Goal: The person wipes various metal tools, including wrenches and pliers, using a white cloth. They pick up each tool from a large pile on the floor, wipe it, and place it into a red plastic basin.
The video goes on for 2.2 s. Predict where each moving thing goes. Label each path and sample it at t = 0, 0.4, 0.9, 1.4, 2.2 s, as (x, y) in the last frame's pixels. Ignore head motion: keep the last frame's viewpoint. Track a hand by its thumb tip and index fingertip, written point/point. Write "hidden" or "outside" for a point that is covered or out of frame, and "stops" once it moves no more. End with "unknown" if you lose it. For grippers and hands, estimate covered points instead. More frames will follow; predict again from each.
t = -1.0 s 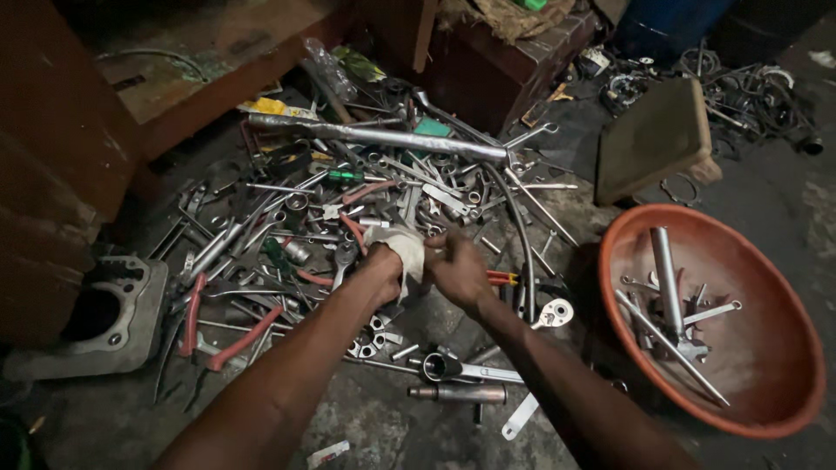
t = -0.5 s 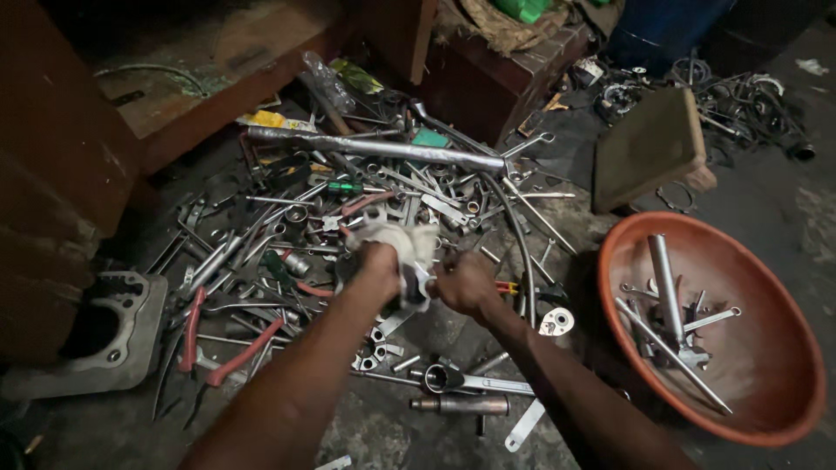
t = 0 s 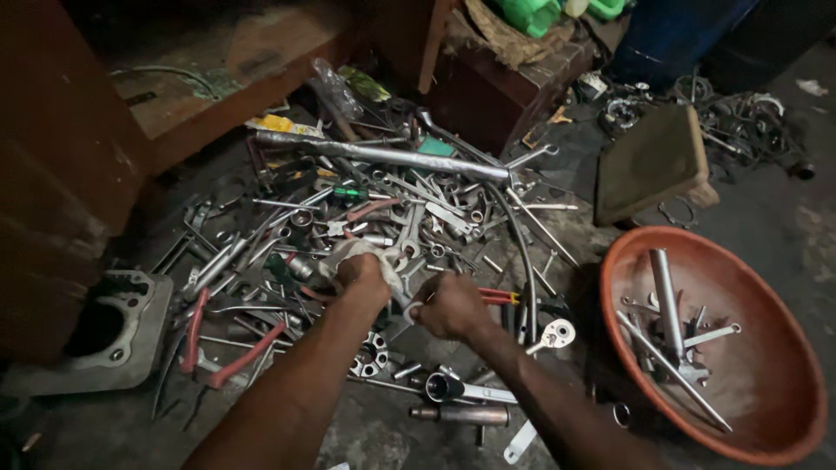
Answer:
white cloth: (364, 258) (371, 271) (386, 290) (427, 327) (409, 267)
silver two-armed wrench tool: (405, 295) (411, 289) (430, 293) (449, 288) (450, 269)
left hand: (380, 236)/(382, 239) (378, 242)/(382, 244) (408, 261)/(413, 260) (441, 332)/(446, 317) (418, 252)/(420, 259)
right hand: (413, 313)/(420, 305) (447, 298)/(441, 293) (470, 263)/(465, 252) (462, 260)/(444, 275) (457, 244)/(434, 274)

